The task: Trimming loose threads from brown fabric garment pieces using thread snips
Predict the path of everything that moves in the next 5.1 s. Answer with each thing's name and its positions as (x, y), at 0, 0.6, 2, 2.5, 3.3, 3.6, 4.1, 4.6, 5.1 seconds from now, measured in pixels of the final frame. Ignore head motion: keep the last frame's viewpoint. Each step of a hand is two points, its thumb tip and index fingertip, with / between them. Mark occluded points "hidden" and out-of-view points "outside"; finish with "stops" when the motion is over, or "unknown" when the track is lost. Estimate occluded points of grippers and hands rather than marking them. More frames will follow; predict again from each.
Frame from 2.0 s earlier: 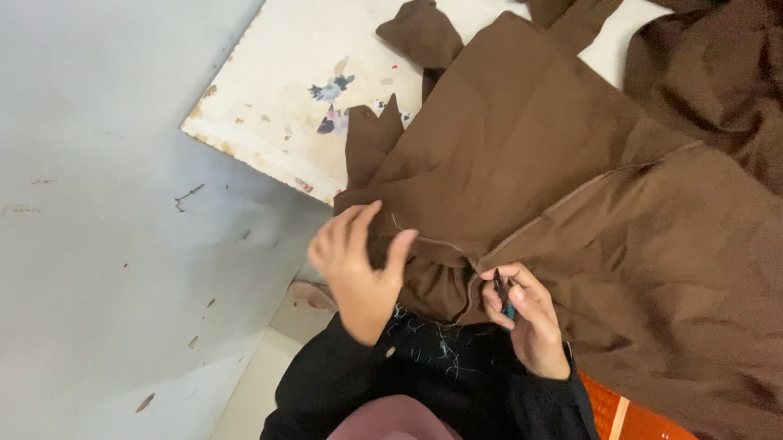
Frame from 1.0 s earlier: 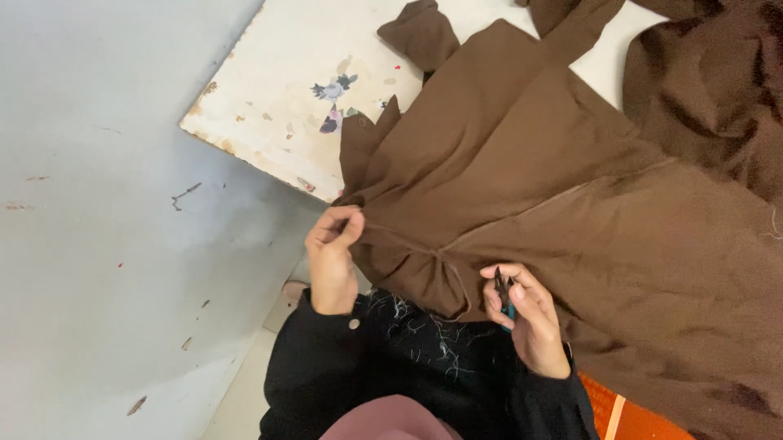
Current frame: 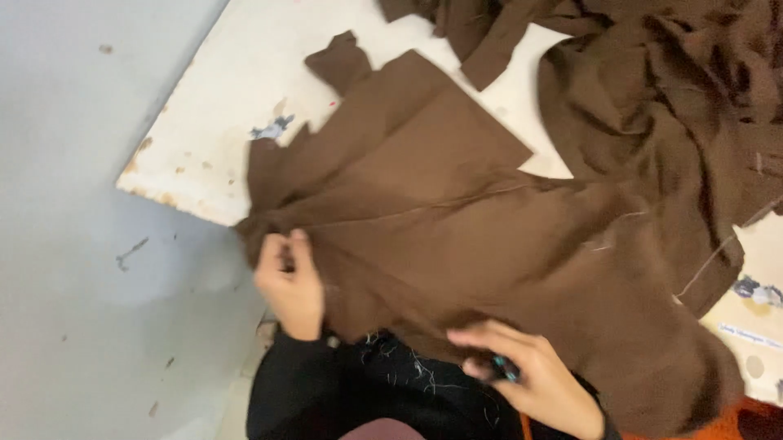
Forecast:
black thread snips with teal handle: (502, 368) (562, 212) hidden (776, 392) (518, 223) (524, 221) (613, 184) (618, 185) (668, 202)
brown shirt with white label: (477, 244) (429, 233) outside (506, 311) (451, 284) (451, 288) (492, 289) (525, 289) (521, 282)
left hand: (300, 234)/(305, 260) (297, 226)/(293, 236) outside (450, 241)/(433, 222) (418, 186)/(413, 153) (423, 185)/(405, 176) (466, 225)/(436, 218) (501, 215)/(486, 217) (461, 179)/(420, 201)
right hand: (469, 361)/(452, 332) (529, 205)/(538, 198) unknown

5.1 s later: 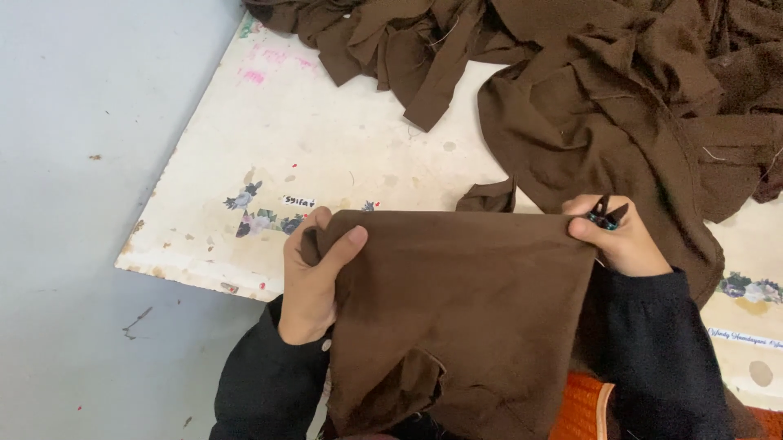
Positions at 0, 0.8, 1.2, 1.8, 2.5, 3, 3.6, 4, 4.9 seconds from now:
black thread snips with teal handle: (604, 216) (542, 238) (577, 283) (740, 224) (757, 101) (502, 244) (469, 231) (503, 209) (498, 253)
brown shirt with white label: (453, 318) (471, 316) (454, 328) (406, 286) (472, 276) (439, 289) (445, 294) (454, 309) (438, 312)
left hand: (359, 232)/(326, 256) (464, 206)/(478, 223) (405, 202)/(407, 209) (122, 171)/(100, 220) (342, 202)/(334, 231) (389, 193)/(429, 233) (413, 205)/(453, 241) (427, 231)/(421, 218) (408, 189)/(446, 204)
right hand: (569, 225)/(567, 226) (502, 258)/(499, 244) (528, 305)/(522, 296) (677, 241)/(695, 251) (725, 89)/(734, 49) (471, 265)/(476, 220) (466, 236)/(471, 217) (452, 231)/(449, 236) (500, 245)/(459, 230)

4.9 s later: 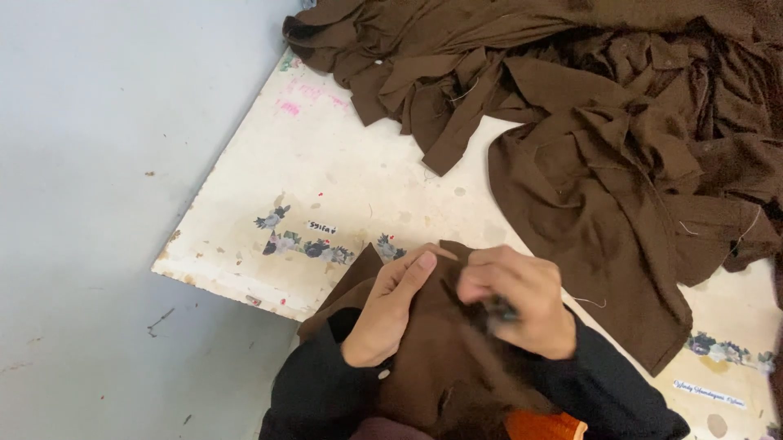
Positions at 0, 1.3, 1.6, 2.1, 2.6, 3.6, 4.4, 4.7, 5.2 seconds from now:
black thread snips with teal handle: (497, 309) (534, 269) (573, 276) (515, 286) (479, 316) (513, 317) (550, 241) (587, 246) (626, 236)
brown shirt with white label: (447, 354) (442, 350) (448, 353) (435, 367) (444, 384) (443, 386) (425, 344) (420, 351) (446, 367)
left hand: (431, 254)/(459, 267) (409, 266)/(414, 281) (401, 260)/(368, 286) (395, 273)/(413, 309) (426, 287)/(442, 319) (425, 281)/(444, 316) (341, 241)/(384, 251) (350, 250)/(371, 287) (462, 305)/(461, 312)
right hand: (499, 302)/(467, 288) (487, 283)/(484, 284) (524, 270)/(506, 269) (486, 308)/(484, 257) (459, 326)/(460, 298) (484, 312)/(478, 307) (507, 258)/(504, 247) (539, 249)/(530, 250) (565, 211)/(560, 207)

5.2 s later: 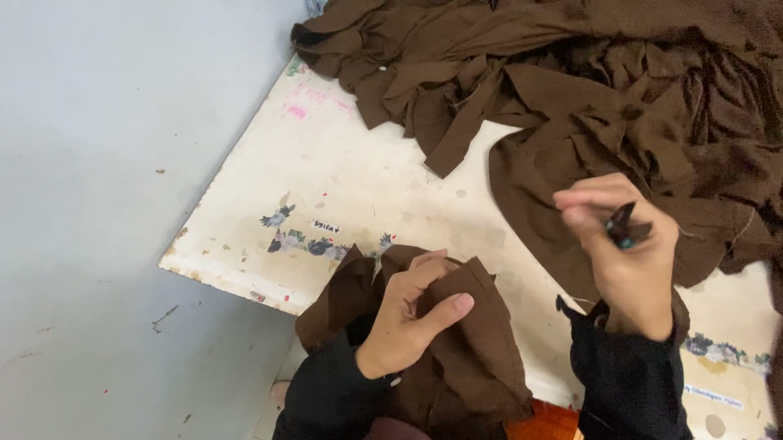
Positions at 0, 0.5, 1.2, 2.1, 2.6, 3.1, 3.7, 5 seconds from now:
black thread snips with teal handle: (625, 229) (512, 272) (492, 290) outside (715, 393) outside (604, 412) (596, 420)
brown shirt with white label: (453, 354) (457, 369) (465, 373) (467, 340) (476, 394) (571, 182) (453, 263) (419, 261)
left hand: (469, 294)/(466, 302) (460, 287)/(428, 314) (443, 289)/(455, 311) (326, 319)/(331, 290) (387, 376)/(372, 343) unknown
right hand: (566, 205)/(562, 201) (489, 283)/(498, 253) (481, 296)/(485, 276) outside/(747, 274) (662, 363)/(657, 360) outside (572, 387)/(573, 378) (567, 404)/(608, 373)

